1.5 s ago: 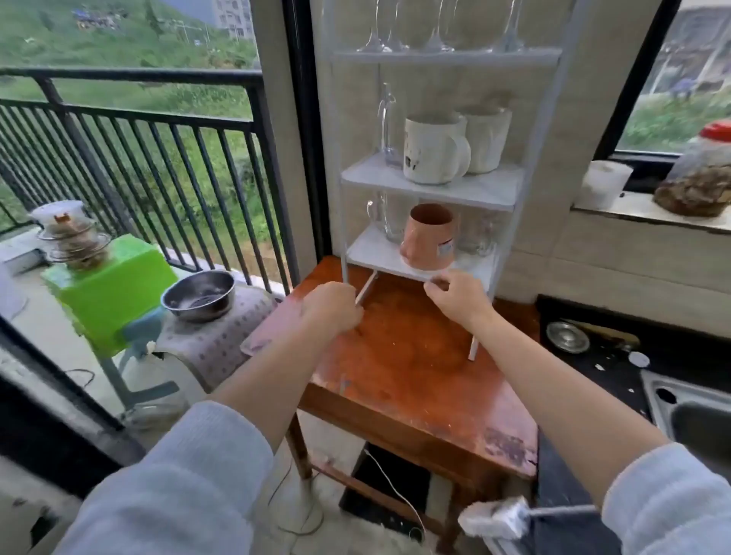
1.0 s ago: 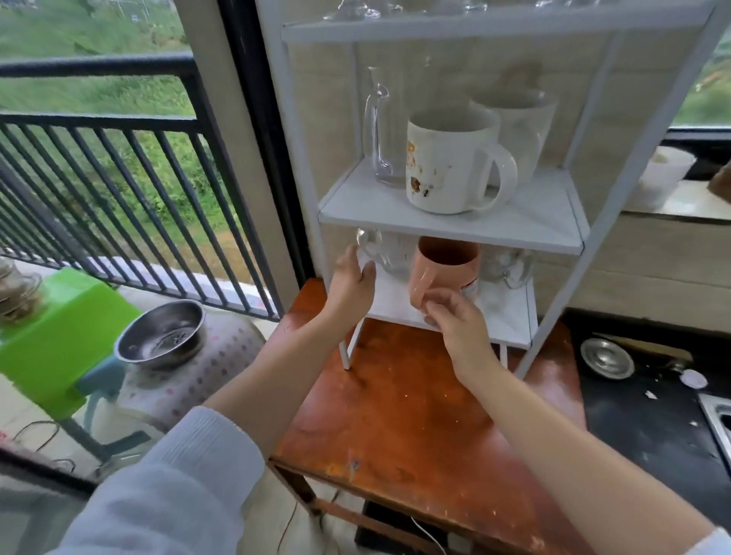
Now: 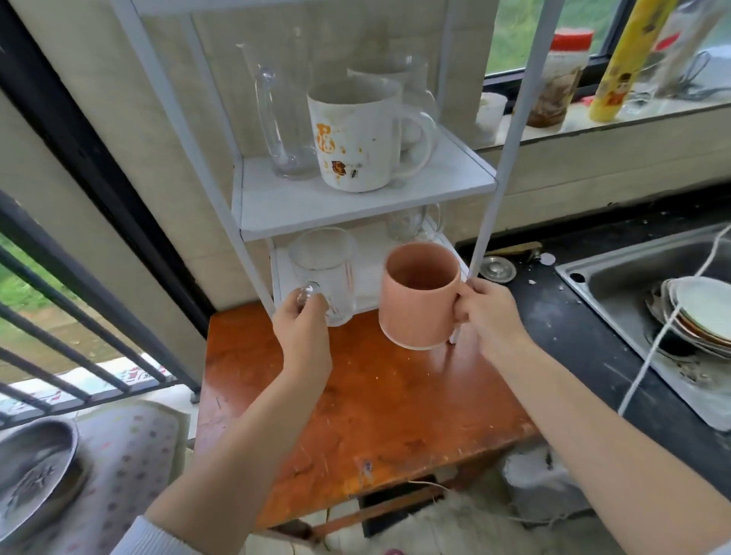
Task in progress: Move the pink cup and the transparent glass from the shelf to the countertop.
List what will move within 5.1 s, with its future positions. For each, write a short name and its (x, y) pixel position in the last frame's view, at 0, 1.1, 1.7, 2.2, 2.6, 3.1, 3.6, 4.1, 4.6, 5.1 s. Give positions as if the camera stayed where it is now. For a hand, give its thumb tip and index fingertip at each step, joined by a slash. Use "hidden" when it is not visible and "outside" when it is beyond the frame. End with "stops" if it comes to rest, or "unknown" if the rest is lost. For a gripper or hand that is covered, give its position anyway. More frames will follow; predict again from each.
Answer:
left hand: (317, 309)/(304, 316) outside unknown

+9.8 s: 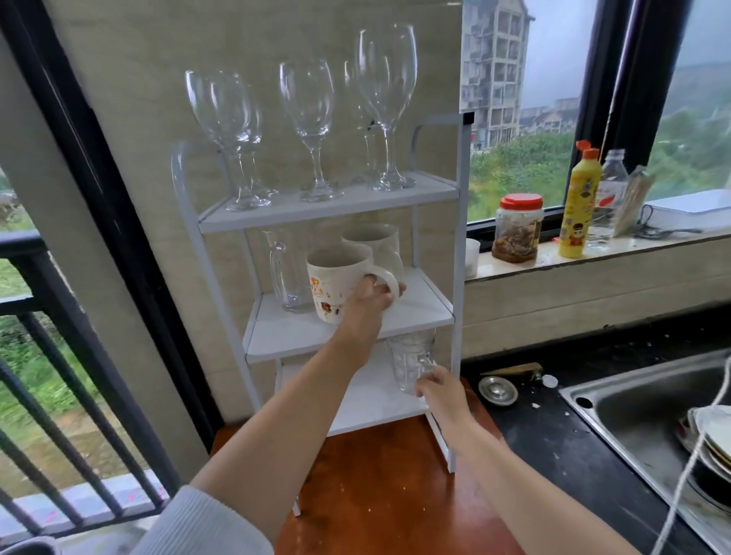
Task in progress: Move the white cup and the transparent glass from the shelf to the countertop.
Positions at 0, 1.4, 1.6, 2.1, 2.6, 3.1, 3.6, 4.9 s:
white mug with orange print: (340, 281) outside hidden hidden hidden hidden hidden hidden
left hand: (387, 300)/(396, 280) outside unknown

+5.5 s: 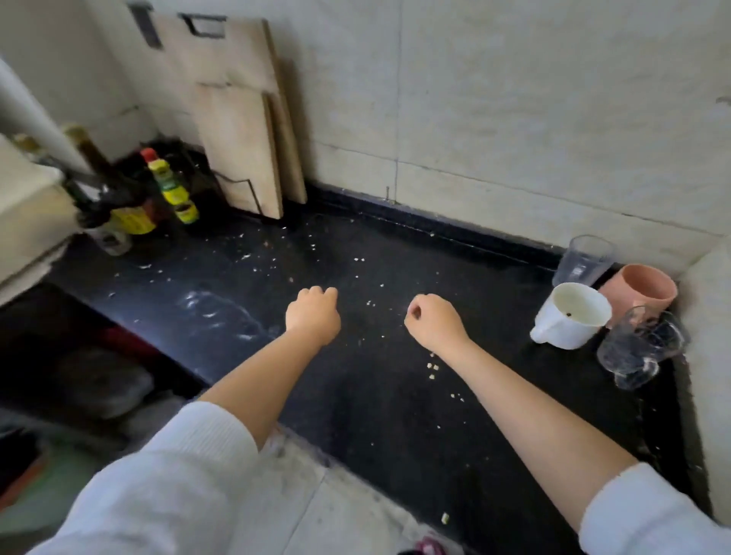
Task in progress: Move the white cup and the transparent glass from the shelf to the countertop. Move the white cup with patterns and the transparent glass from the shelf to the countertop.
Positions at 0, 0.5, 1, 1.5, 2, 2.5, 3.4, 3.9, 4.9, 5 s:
left hand: (327, 305)/(325, 299) outside unknown
right hand: (412, 313)/(408, 319) outside outside unknown

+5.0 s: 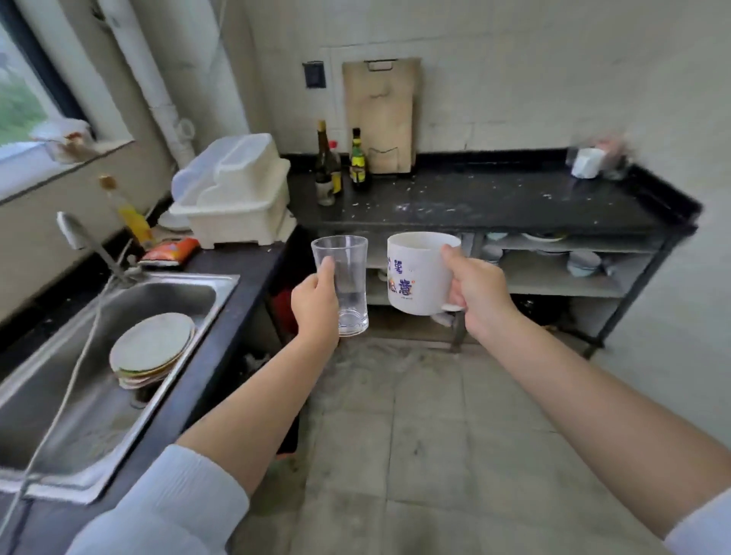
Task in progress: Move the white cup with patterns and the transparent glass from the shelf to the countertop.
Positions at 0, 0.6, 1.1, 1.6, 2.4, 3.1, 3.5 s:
white mug with purple characters: (421, 272) (564, 191) (617, 177) (603, 149) (558, 144) (555, 146) (561, 133)
tall smooth glass mug: (343, 285) (506, 190) (539, 172) (545, 153) (522, 143) (532, 143) (559, 147)
left hand: (325, 258)/(329, 290) (504, 176)/(498, 179) (538, 157)/(540, 161) (546, 144)/(548, 149) (520, 144)/(525, 144) (528, 146)/(534, 146) (554, 152)/(557, 152)
right hand: (439, 246)/(442, 265) (581, 186)/(579, 191) (629, 178)/(635, 178) (603, 147)/(601, 154) (558, 150)/(557, 149) (559, 153)/(558, 161) (586, 144)/(582, 149)

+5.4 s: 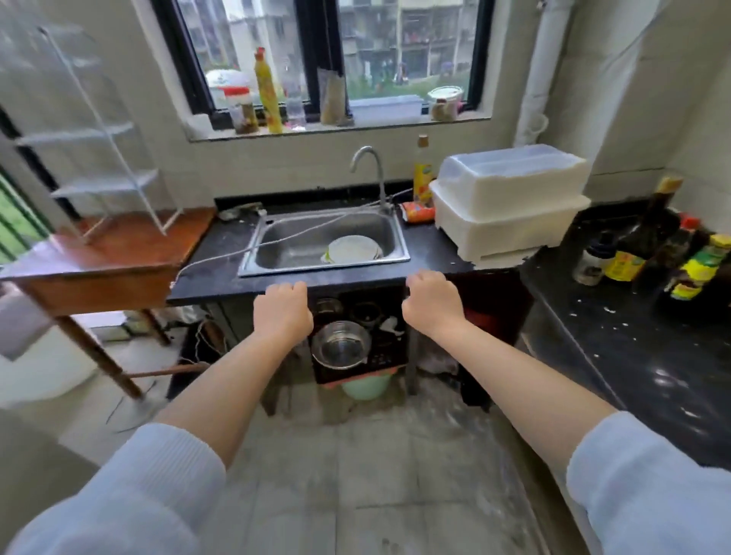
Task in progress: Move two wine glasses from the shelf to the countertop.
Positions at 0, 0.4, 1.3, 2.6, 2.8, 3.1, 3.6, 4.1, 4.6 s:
small wine glass: hidden hidden outside outside outside outside (133, 70) (233, 123) (727, 382)
large wine glass: hidden (30, 21) (30, 21) (31, 22) (25, 22) (4, 6) (90, 68) outside hidden
left hand: (302, 305)/(297, 292) (152, 267)/(146, 260) outside (19, 47)/(11, 42) (7, 45)/outside (14, 44)/outside (106, 86)/(78, 75) (104, 153)/(100, 132) (473, 394)/(420, 314)
right hand: (411, 299)/(413, 286) (250, 254)/(253, 248) (36, 119)/(41, 113) (49, 48)/(34, 48) (36, 40)/(24, 37) (11, 21)/(1, 22) (103, 82)/(77, 78) outside unknown

